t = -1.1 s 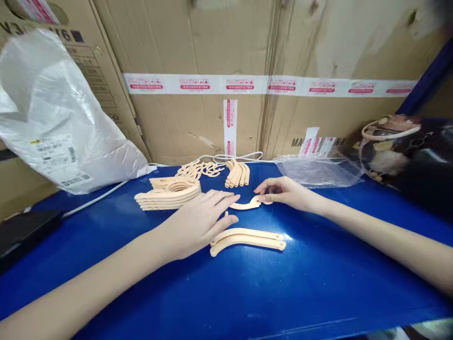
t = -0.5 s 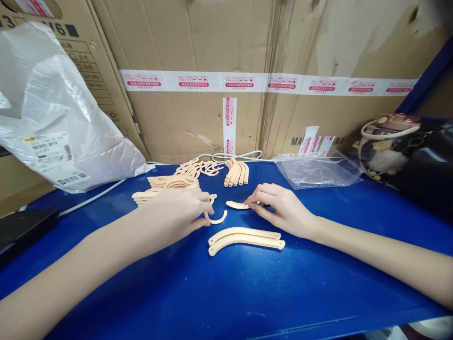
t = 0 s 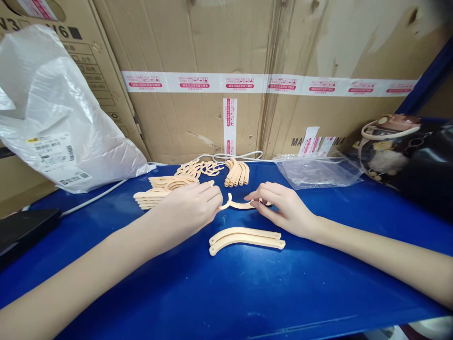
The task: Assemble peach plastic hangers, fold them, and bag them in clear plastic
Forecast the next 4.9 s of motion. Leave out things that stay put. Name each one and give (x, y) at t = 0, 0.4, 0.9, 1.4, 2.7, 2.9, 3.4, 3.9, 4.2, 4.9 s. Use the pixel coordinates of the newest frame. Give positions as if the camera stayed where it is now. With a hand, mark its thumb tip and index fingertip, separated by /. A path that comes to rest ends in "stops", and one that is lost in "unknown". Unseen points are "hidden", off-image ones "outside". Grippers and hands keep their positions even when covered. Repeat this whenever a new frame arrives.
peach plastic hanger hook: (225, 204) (259, 232) (253, 199) (261, 188) (257, 191) (258, 191) (258, 188) (256, 190) (257, 193) (262, 190)
long peach hanger arm: (246, 240) (246, 240) (246, 240) (248, 240) (218, 201) (224, 212) (228, 213) (232, 216) stops
left hand: (220, 205)/(211, 210) (260, 263)/(258, 255) (230, 207)/(233, 207) (226, 245)/(215, 247) (229, 200)/(221, 215) (233, 216)/(226, 224) (232, 217)/(234, 220) (236, 221)/(240, 220) (234, 222)/(244, 212) (233, 222)/(240, 212)
right hand: (255, 203)/(248, 204) (258, 214)/(240, 206) (251, 205)/(256, 210) (249, 200)/(251, 213) (248, 200)/(243, 205) (250, 200)/(247, 187) (252, 195)/(249, 183) (252, 199)/(246, 187) (250, 202)/(247, 187) (253, 202)/(251, 181)

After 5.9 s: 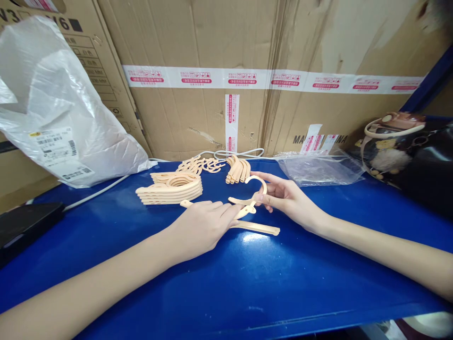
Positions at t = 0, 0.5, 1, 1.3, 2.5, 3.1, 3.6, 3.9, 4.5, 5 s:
peach plastic hanger hook: (263, 187) (262, 188) (250, 180) (236, 176) (234, 184) (235, 183) (238, 185) (239, 185) (239, 189) (243, 188)
long peach hanger arm: (234, 216) (234, 215) (213, 212) (212, 218) (198, 230) (198, 232) (203, 229) (207, 227) (194, 227) (202, 219)
long peach hanger arm: (246, 226) (246, 226) (246, 226) (239, 226) (255, 212) (249, 219) (248, 220) (249, 220) (249, 219) (254, 192)
left hand: (232, 217)/(242, 208) (232, 219)/(238, 213) (234, 205)/(236, 202) (237, 200)/(230, 205) (235, 202)/(243, 202) (235, 205)/(239, 208) (238, 206)/(238, 216) (238, 205)/(238, 215) (236, 210)/(224, 231) (240, 213)/(228, 225)
right hand: (254, 197)/(247, 174) (253, 200)/(247, 176) (245, 213)/(244, 179) (244, 228)/(241, 224) (248, 215)/(250, 214) (245, 220)/(253, 226) (245, 220)/(260, 230) (244, 220)/(260, 230) (245, 218)/(263, 228) (258, 206)/(255, 201)

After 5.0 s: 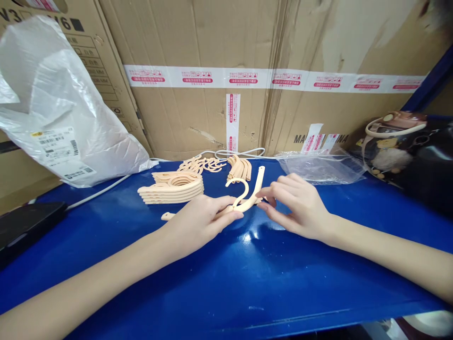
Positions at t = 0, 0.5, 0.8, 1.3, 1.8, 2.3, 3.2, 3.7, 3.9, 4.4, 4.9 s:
peach plastic hanger hook: (246, 187) (253, 184) (256, 181) (263, 188) (258, 195) (258, 193) (260, 188) (259, 185) (258, 186) (258, 188) (255, 189)
long peach hanger arm: (205, 218) (240, 230) (245, 227) (262, 209) (255, 206) (250, 214) (257, 213) (256, 212) (256, 212) (255, 213) (255, 217)
long peach hanger arm: (257, 191) (259, 180) (259, 173) (259, 180) (253, 187) (243, 196) (263, 182) (262, 178) (263, 179) (262, 183) (257, 183)
short peach hanger extension: (248, 201) (248, 201) (248, 201) (252, 199) (228, 213) (218, 214) (222, 197) (230, 210) (228, 213) (229, 218) (226, 221)
left hand: (242, 212)/(230, 224) (244, 236)/(238, 236) (245, 232)/(249, 230) (251, 240)/(248, 208) (225, 212)/(221, 216) (215, 214)/(204, 221) (222, 199)/(216, 210) (237, 206)/(226, 227) (242, 217)/(224, 227) (236, 216)/(222, 219) (239, 223)/(226, 226)
right hand: (261, 205)/(258, 200) (261, 190)/(263, 201) (270, 189)/(263, 187) (273, 184)/(270, 188) (266, 189)/(259, 193) (249, 220)/(248, 211) (254, 222)/(252, 214) (255, 218)/(253, 214) (255, 217)/(251, 212) (254, 219)/(247, 213) (253, 224)/(244, 217)

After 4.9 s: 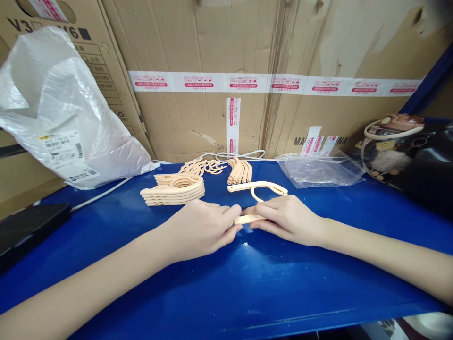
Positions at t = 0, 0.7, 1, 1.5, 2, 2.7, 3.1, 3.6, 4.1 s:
peach plastic hanger hook: (255, 191) (251, 195) (248, 195) (250, 189) (252, 186) (250, 186) (249, 189) (261, 217) (282, 267)
long peach hanger arm: (255, 218) (258, 218) (256, 224) (252, 236) (250, 235) (248, 233) (248, 230) (251, 235) (263, 283)
long peach hanger arm: (257, 184) (249, 187) (247, 188) (252, 180) (256, 180) (256, 180) (253, 182) (249, 206) (278, 252)
short peach hanger extension: (226, 221) (208, 215) (200, 213) (227, 220) (237, 219) (247, 217) (250, 225) (254, 235) (259, 247)
left hand: (240, 223)/(227, 226) (237, 227)/(224, 230) (231, 225)/(223, 228) (239, 223)/(243, 201) (215, 215)/(246, 219) (236, 238)/(248, 234) (233, 233)/(246, 234) (233, 228)/(248, 230) (237, 256)/(262, 271)
right hand: (253, 225)/(244, 218) (264, 190)/(259, 198) (262, 197)/(253, 200) (266, 196)/(253, 196) (266, 194)/(256, 194) (263, 195)/(258, 196) (262, 199)/(258, 200) (262, 215)/(258, 218) (245, 210)/(242, 208)

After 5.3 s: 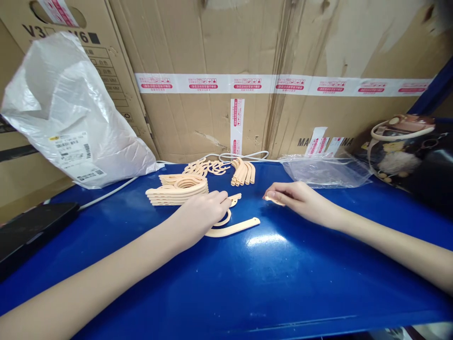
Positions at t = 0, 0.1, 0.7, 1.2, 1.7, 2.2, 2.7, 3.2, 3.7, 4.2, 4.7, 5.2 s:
peach plastic hanger hook: (226, 219) (226, 219) (227, 218) hidden hidden hidden hidden hidden (233, 218) (234, 213) (235, 213) (239, 216)
long peach hanger arm: (216, 207) (216, 207) (217, 206) hidden hidden hidden (244, 201) (245, 201) (236, 204) hidden hidden hidden
long peach hanger arm: (232, 229) (232, 228) (234, 227) (242, 224) (244, 218) (248, 218) (250, 219) (251, 221) (240, 239) (250, 244) (251, 251) (257, 241)
short peach hanger extension: (276, 200) (278, 201) (268, 209) (270, 205) (268, 209) (268, 212) (270, 216) (271, 220) (274, 224) (260, 215) (260, 226) (254, 230)
left hand: (215, 208)/(227, 210) (218, 208)/(230, 208) (221, 207)/(230, 209) (250, 226)/(243, 228) (250, 220)/(245, 226) (250, 223)/(259, 215) (250, 225)/(260, 219) (251, 228)/(257, 228) (235, 224)/(250, 216) (233, 217)/(242, 209) (236, 214)/(239, 213) (236, 210)/(242, 211)
right hand: (267, 193)/(267, 204) (264, 207)/(264, 210) (261, 213)/(256, 215) (262, 204)/(263, 214) (259, 216)/(262, 221) (260, 217)/(269, 222) (263, 219)/(271, 219) (262, 223)/(268, 222) (281, 232)/(273, 237) (284, 234)/(269, 242) (279, 265)/(278, 255) (284, 241)/(252, 232)

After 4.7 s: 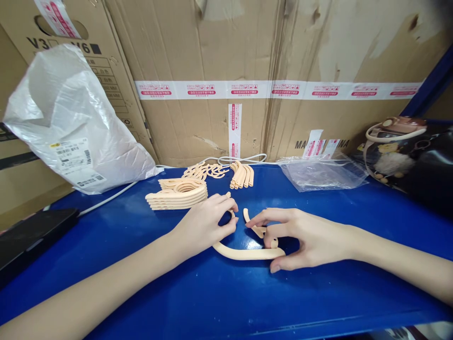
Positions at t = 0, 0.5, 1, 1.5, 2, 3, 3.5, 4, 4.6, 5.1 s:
peach plastic hanger hook: (233, 216) (238, 219) (241, 220) (256, 219) (254, 217) (246, 201) (246, 201) (247, 201) (248, 202) (241, 192)
long peach hanger arm: hidden hidden hidden (241, 232) (254, 241) (246, 228) (246, 230) (247, 232) (247, 232) (244, 219)
long peach hanger arm: (249, 254) (255, 244) (255, 236) (268, 222) (265, 218) (249, 195) (250, 195) (250, 195) (252, 196) (248, 188)
short peach hanger extension: hidden hidden hidden hidden (236, 224) (232, 221) (233, 221) (234, 223) (234, 223) (227, 211)
short peach hanger extension: (257, 230) (251, 233) (255, 215) (258, 201) (248, 211) hidden hidden hidden hidden hidden
left hand: (234, 217)/(237, 216) (234, 213)/(240, 214) (229, 212)/(243, 212) (229, 218)/(251, 217) (245, 238)/(254, 209) (250, 241)/(245, 193) (248, 234)/(245, 194) (250, 235)/(247, 194) (248, 234)/(249, 195) (246, 224)/(246, 186)
right hand: (276, 267)/(275, 258) (282, 243)/(249, 236) (276, 226)/(255, 235) (270, 208)/(262, 213) (263, 217)/(254, 218) (264, 209)/(268, 218) (262, 211)/(270, 218) (262, 211)/(273, 219) (264, 211)/(267, 220) (267, 197)/(266, 215)

